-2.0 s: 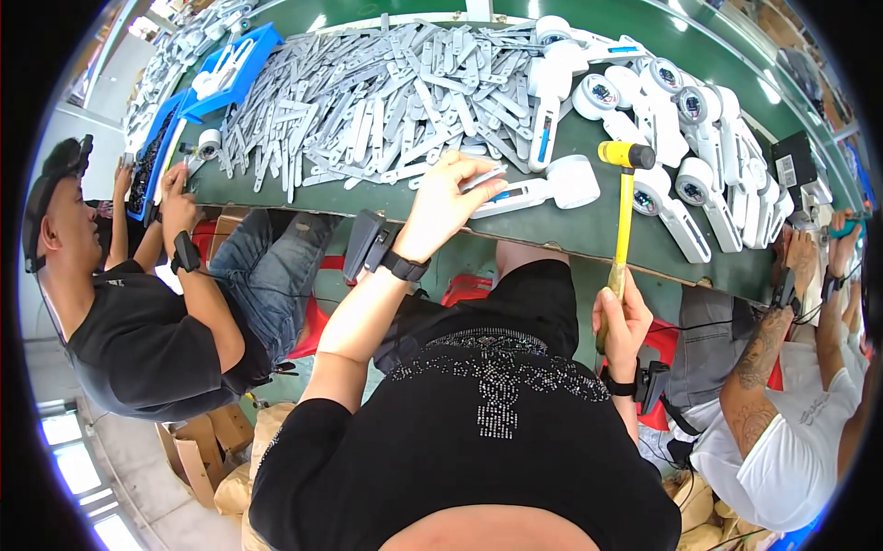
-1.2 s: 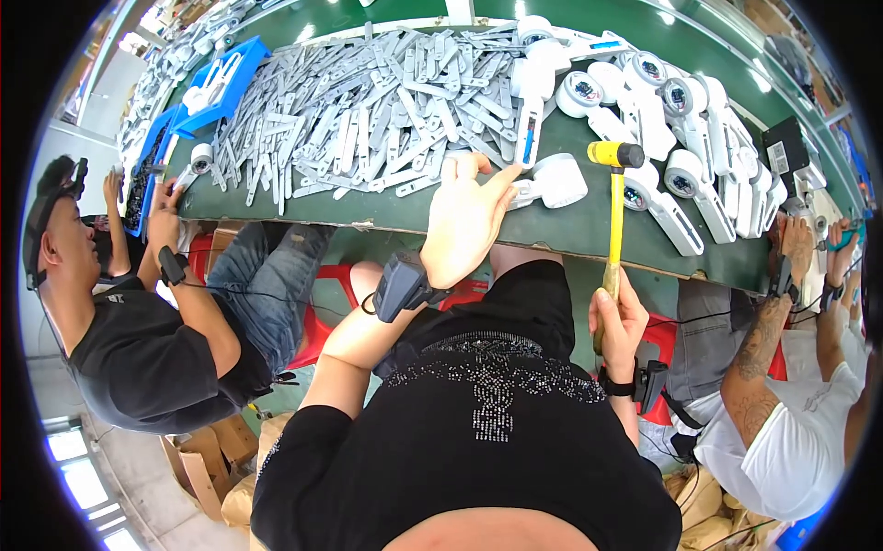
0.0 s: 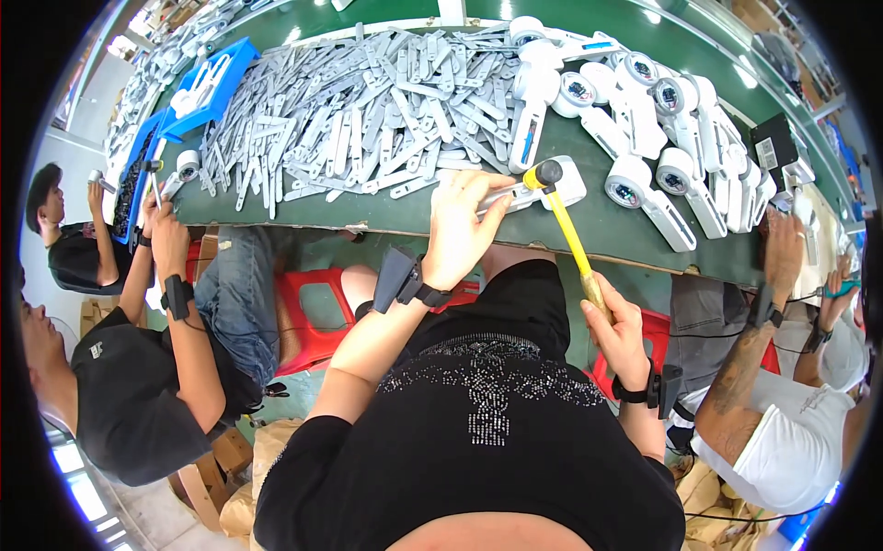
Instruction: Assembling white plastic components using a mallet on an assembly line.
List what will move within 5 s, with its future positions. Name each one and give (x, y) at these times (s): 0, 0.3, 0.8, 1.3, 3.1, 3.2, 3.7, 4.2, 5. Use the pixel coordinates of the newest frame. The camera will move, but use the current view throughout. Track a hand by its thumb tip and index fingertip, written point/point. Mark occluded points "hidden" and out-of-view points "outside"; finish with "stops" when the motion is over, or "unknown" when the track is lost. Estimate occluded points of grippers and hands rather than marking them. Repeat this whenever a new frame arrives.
yellow mallet with black tip: (568, 231) (585, 223) (585, 226) (578, 225) (534, 243) (574, 234) (630, 223) (595, 215) (577, 195)
white handheld fan: (538, 190) (538, 191) (538, 192) (536, 193) (532, 188) (524, 193) (539, 212) (527, 200) (527, 200)
left hand: (504, 200)/(509, 185) (506, 201)/(510, 193) (507, 200)/(512, 192) (499, 215)/(488, 195) (498, 217)/(474, 172) (497, 215)/(484, 186) (482, 198)/(504, 198) (401, 192)/(417, 184) (250, 178)/(243, 181)
right hand: (585, 307)/(589, 274) (598, 304)/(604, 268) (599, 302)/(603, 266) (590, 314)/(598, 273) (568, 323)/(572, 286) (581, 316)/(587, 280) (614, 295)/(622, 263) (585, 283)/(591, 253) (572, 262)/(577, 235)

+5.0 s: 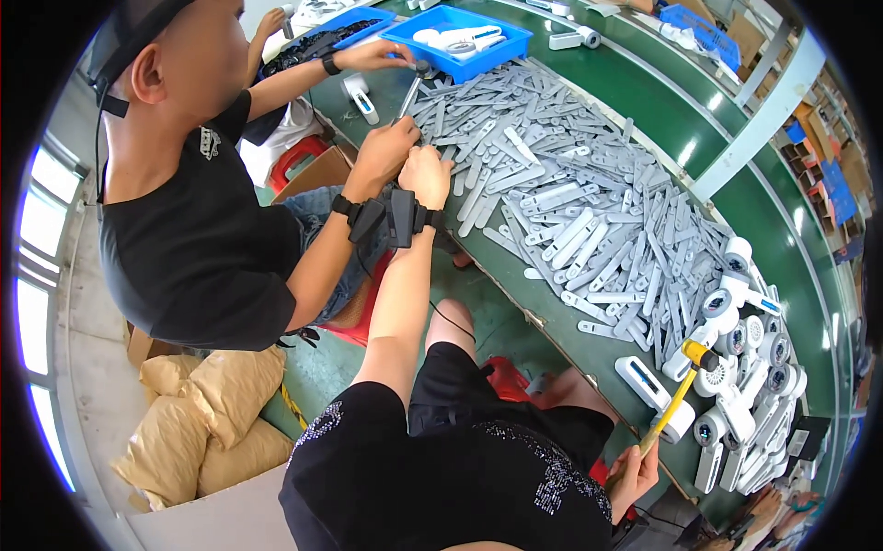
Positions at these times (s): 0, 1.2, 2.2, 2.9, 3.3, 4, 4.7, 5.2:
yellow mallet with black tip: (675, 402) (672, 439) (647, 439) (671, 438) (656, 441) (644, 434) (631, 421) (650, 437)
left hand: (442, 162)/(433, 159) (653, 383)/(671, 373) (644, 386)/(657, 382) (649, 381)/(654, 379) (640, 386)/(649, 371) (634, 390)/(657, 350) (636, 387)/(660, 321) (636, 391)/(660, 330)
right hand: (635, 446)/(651, 428) (622, 485)/(646, 467) (610, 490)/(629, 472) (627, 495)/(650, 477) (622, 497)/(646, 478) (611, 496)/(635, 476) (607, 480)/(629, 459) (613, 493)/(636, 474)

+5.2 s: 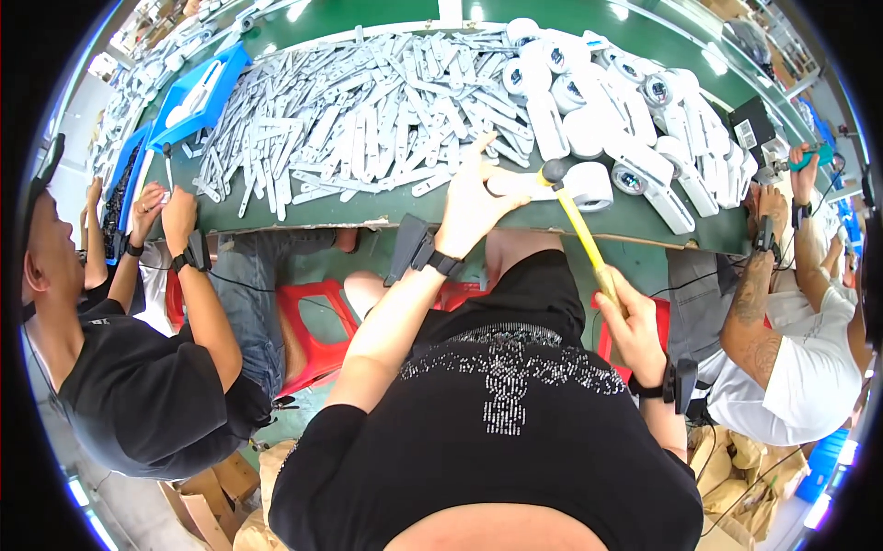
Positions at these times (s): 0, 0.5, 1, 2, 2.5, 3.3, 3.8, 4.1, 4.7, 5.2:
yellow mallet with black tip: (579, 227) (539, 236) (636, 197) (629, 197) (655, 206) (635, 198) (624, 194) (623, 196) (610, 204) (592, 211)
white handheld fan: (556, 186) (560, 190) (560, 196) outside outside outside outside outside hidden hidden
white handheld fan: (577, 73) (577, 73) (577, 73) (577, 73) (581, 75) (509, 177) (509, 185) stops
gray plastic cover strip: hidden hidden hidden hidden hidden hidden hidden (330, 122) (491, 177) (476, 185)
left hand: (528, 203)/(497, 140) (524, 201)/(493, 142) (507, 208)/(529, 179) outside (635, 115)/(604, 102) (469, 210)/(488, 197) (333, 156)/(355, 134) (333, 143)/(339, 130) (466, 184)/(479, 169) (459, 196)/(464, 179)
right hand: (599, 301)/(602, 268) (573, 300)/(575, 268) (621, 278)/(629, 244) (615, 256)/(621, 227) (632, 265)/(637, 238) (618, 264)/(622, 232) (610, 263)/(612, 231) (610, 267)/(614, 235) (599, 284)/(606, 249) (589, 287)/(592, 254)

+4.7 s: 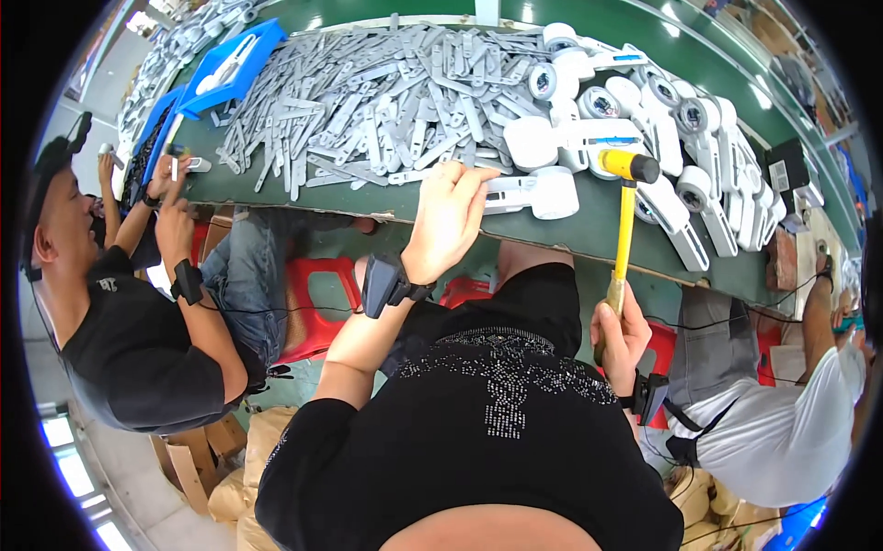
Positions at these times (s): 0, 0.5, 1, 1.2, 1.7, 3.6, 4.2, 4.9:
yellow mallet with black tip: (625, 227) (606, 232) (567, 239) (558, 244) (572, 242) (504, 252) (520, 246) (602, 250)
white handheld fan: (527, 194) (527, 194) (530, 202) (529, 201) (532, 201) (535, 196) (536, 196) (545, 196)
gray plastic cover strip: (505, 183) (488, 190) (502, 200) (502, 201) (503, 202) (502, 198) (509, 198) (517, 199)
left hand: (478, 187)/(493, 174) (469, 199)/(476, 182) (471, 204)/(486, 184) (474, 210)/(491, 189) (488, 205)/(498, 198) (488, 212)/(453, 144) (489, 212)/(462, 148) (499, 213)/(510, 185)
right hand: (601, 308)/(613, 273) (589, 310)/(599, 276) (574, 314)/(582, 278) (567, 319)/(578, 283) (582, 316)/(593, 280) (540, 320)/(542, 282) (546, 317)/(548, 279) (598, 312)/(602, 282)

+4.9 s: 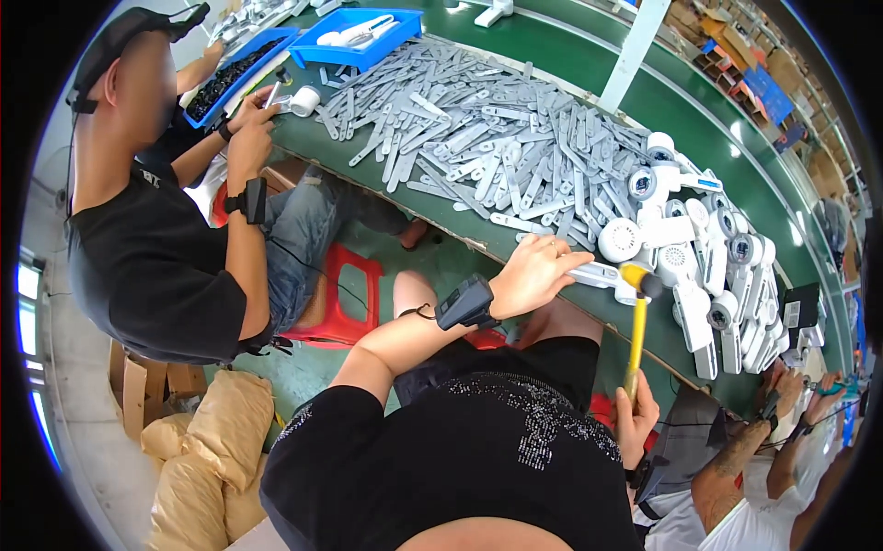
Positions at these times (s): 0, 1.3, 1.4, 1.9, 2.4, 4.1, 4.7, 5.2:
yellow mallet with black tip: (637, 337) (660, 309) (665, 300) (670, 292) (670, 315) (642, 329) (631, 330) (618, 332)
white handheld fan: (610, 278) (619, 283) (619, 283) (619, 283) (619, 283) (626, 292) stops
gray plastic cover strip: hidden hidden hidden hidden (437, 57) (605, 282) (598, 278) (589, 277)
left hand: (570, 279)/(590, 259) (416, 102)/(410, 101) (400, 98)/(390, 96) (402, 92)/(392, 89) (434, 69)/(429, 69) (605, 287)/(609, 280) (594, 289)/(596, 273) (589, 291)/(589, 270)
right hand: (618, 389)/(628, 365) (635, 358)/(644, 337) (639, 352)/(648, 331) (642, 346)/(650, 325) (638, 368)/(650, 345) (623, 394)/(635, 369) (624, 399)/(638, 372) (618, 401)/(634, 372)

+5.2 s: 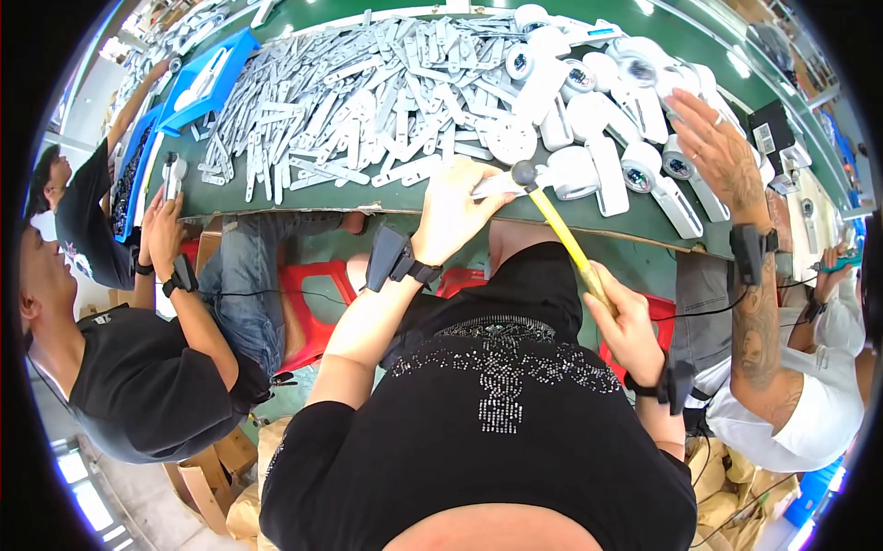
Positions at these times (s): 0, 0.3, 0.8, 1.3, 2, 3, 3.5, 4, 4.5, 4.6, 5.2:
yellow mallet with black tip: (559, 229) (555, 226) (522, 228) (525, 235) (566, 235) (627, 187) (653, 194) (636, 184) (640, 167) (639, 168) (682, 173)
white handheld fan: (545, 176) (543, 177) (542, 178) (545, 174) (541, 178) (369, 12) outside stops
gray plastic cover strip: (502, 185) (497, 187) (513, 184) (517, 180) (500, 187) (358, 13) hidden hidden hidden hidden hidden
white handheld fan with round grille: (526, 114) (526, 114) (526, 114) (526, 114) (526, 114) (526, 114) (526, 114) (565, 88) (564, 123) (560, 124) (391, 78)
white handheld fan with round grille: hidden (613, 106) (613, 106) (613, 106) (613, 106) (613, 106) (613, 106) (624, 120) (640, 125) (640, 123) outside
left hand: (509, 199)/(498, 178) (508, 199)/(498, 181) (501, 198)/(480, 154) (501, 201)/(481, 157) (501, 205)/(495, 178) (348, 9)/(342, 8) (511, 31)/(482, 4) (597, 146)/(580, 93) (619, 159)/(593, 111) (620, 159)/(594, 113) (454, 22)/outside
right hand: (592, 303)/(597, 264) (587, 299)/(589, 261) (568, 293)/(564, 255) (565, 304)/(563, 266) (592, 300)/(594, 265) (615, 258)/(619, 224) (629, 253)/(636, 226) (618, 242)/(623, 215) (624, 223)/(625, 197) (624, 224)/(626, 198) (648, 227)/(653, 196)

